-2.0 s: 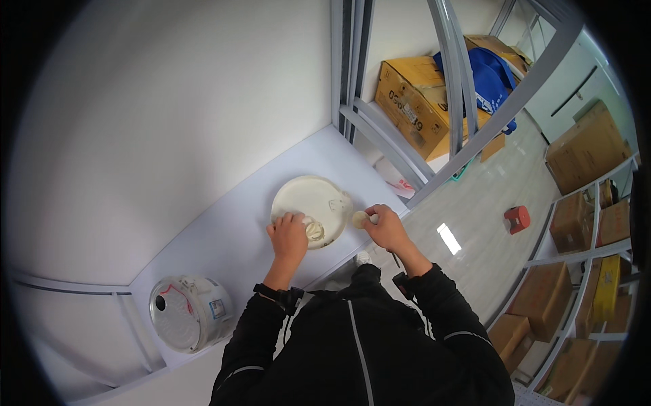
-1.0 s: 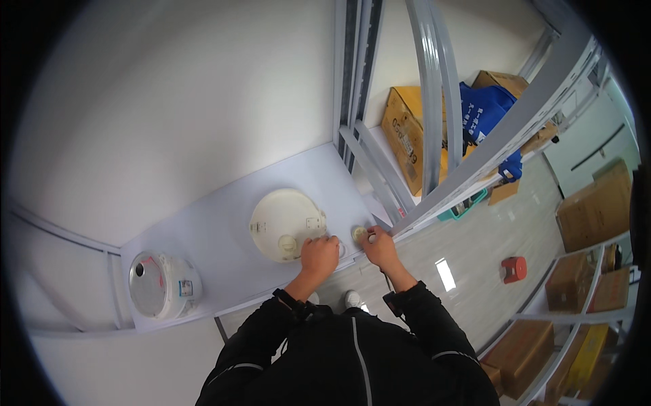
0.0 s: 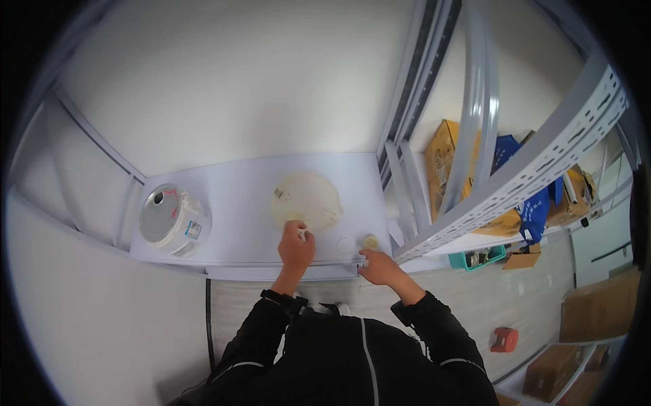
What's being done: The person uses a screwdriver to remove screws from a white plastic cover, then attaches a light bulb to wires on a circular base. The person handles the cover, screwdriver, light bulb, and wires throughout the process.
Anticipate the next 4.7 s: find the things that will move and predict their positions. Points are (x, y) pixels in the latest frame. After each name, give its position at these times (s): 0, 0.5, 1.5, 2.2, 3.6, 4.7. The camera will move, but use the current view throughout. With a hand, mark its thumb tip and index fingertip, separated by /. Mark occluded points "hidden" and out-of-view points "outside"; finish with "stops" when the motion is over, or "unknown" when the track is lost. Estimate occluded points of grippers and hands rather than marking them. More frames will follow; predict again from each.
round white plastic cover: (306, 203) (309, 205) (311, 192) (324, 206) (340, 193) (328, 191)
red, black and white screwdriver: (363, 263) (346, 252) (345, 250) (363, 234) (370, 255) (370, 229)
left hand: (309, 233)/(303, 226) (292, 226)/(283, 223) (286, 210)/(290, 205) (314, 221)/(312, 214) (320, 214)/(311, 197) (314, 213)/(289, 196)
right hand: (359, 268)/(361, 252) (343, 257)/(346, 243) (334, 213)/(342, 207) (352, 229)/(353, 216) (359, 218)/(362, 219) (363, 234)/(370, 197)

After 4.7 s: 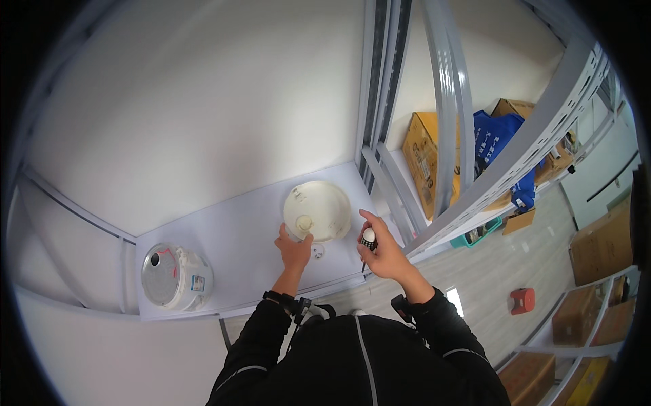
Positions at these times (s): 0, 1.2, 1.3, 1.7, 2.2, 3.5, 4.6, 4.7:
round white plastic cover: (316, 211) (316, 210) (315, 211) (316, 210) (312, 225) (225, 283) (294, 231) (296, 225)
red, black and white screwdriver: (368, 242) (389, 267) (396, 267) (403, 274) (372, 271) (268, 296) (375, 284) (374, 279)
curved white plastic handle: hidden hidden hidden hidden hidden (226, 281) (344, 240) (347, 234)
left hand: (309, 236)/(280, 225) (331, 243)/(330, 245) (330, 238)/(332, 242) (324, 234)/(326, 235) (309, 265)/(314, 256) (216, 290)/(236, 282) (275, 252)/(275, 249) (277, 245)/(278, 242)
right hand: (362, 248)/(360, 211) (376, 270)/(373, 255) (383, 270)/(381, 255) (391, 276)/(388, 263) (351, 256)/(348, 237) (255, 304)/(249, 289) (350, 255)/(359, 243) (350, 250)/(360, 236)

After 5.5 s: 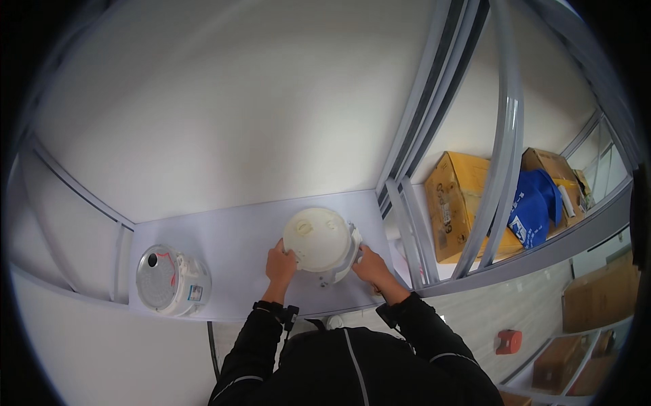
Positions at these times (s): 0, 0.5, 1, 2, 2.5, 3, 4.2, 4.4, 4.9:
round white plastic cover: (317, 240) (317, 239) (295, 250) stops
red, black and white screwdriver: (380, 290) (360, 252) (300, 259) (150, 291) (149, 293) (149, 292) (143, 291) (141, 288) (134, 293)
left hand: (290, 251)/(285, 240) (298, 249)/(289, 239) (243, 257)/(240, 251) (187, 299)/(180, 290) (182, 302)/(179, 297) stops
right hand: (350, 262)/(361, 246) (348, 259)/(349, 236) (302, 255)/(294, 219) (152, 291)/(145, 267) (150, 292)/(143, 270) (150, 290)/(143, 270) (145, 287)/(134, 271) (144, 291)/(136, 276) (136, 301)/(128, 281)

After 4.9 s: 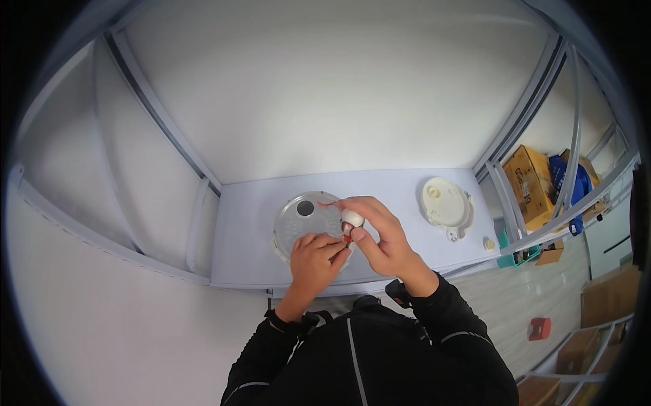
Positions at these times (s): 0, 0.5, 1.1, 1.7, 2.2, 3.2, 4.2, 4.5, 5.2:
red, black and white screwdriver: (350, 224) (354, 223) (357, 220) (352, 217) (356, 220) (358, 219) (354, 214) (354, 217) (358, 212)
right hand: (344, 237)/(344, 208) (348, 234)/(353, 200) (353, 226)/(350, 198) (346, 223)/(343, 193) (351, 229)/(350, 196) (354, 228)/(349, 191) (346, 229)/(350, 187) (349, 228)/(349, 190) (356, 220)/(359, 186)

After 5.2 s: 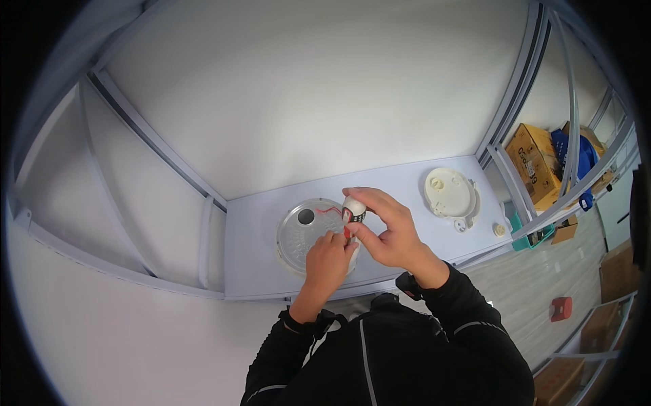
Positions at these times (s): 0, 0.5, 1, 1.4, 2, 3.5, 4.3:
red, black and white screwdriver: (352, 217) (358, 213) (347, 231) (343, 237) (354, 234) (344, 240) (341, 240)
left hand: (355, 247)/(343, 246) (345, 251)/(341, 246) (322, 274)/(319, 269) (341, 268)/(335, 264) (350, 261)/(342, 257) stops
right hand: (351, 225)/(349, 191) (360, 220)/(365, 184) (345, 239)/(349, 202) (340, 244)/(346, 208) (350, 243)/(359, 209) (350, 246)/(337, 219) (339, 248)/(333, 217)

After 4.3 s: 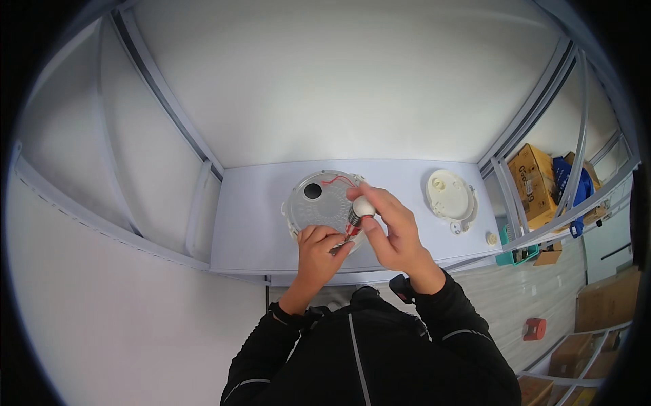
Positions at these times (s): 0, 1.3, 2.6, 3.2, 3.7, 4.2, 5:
red, black and white screwdriver: (358, 217) (356, 215) (359, 217) (358, 218) (360, 213) (360, 210) (369, 198)
right hand: (354, 226)/(354, 193) (355, 220)/(357, 189) (361, 218)/(352, 190) (356, 229)/(353, 195) (358, 222)/(361, 184) (360, 212)/(362, 180) (368, 194)/(378, 162)

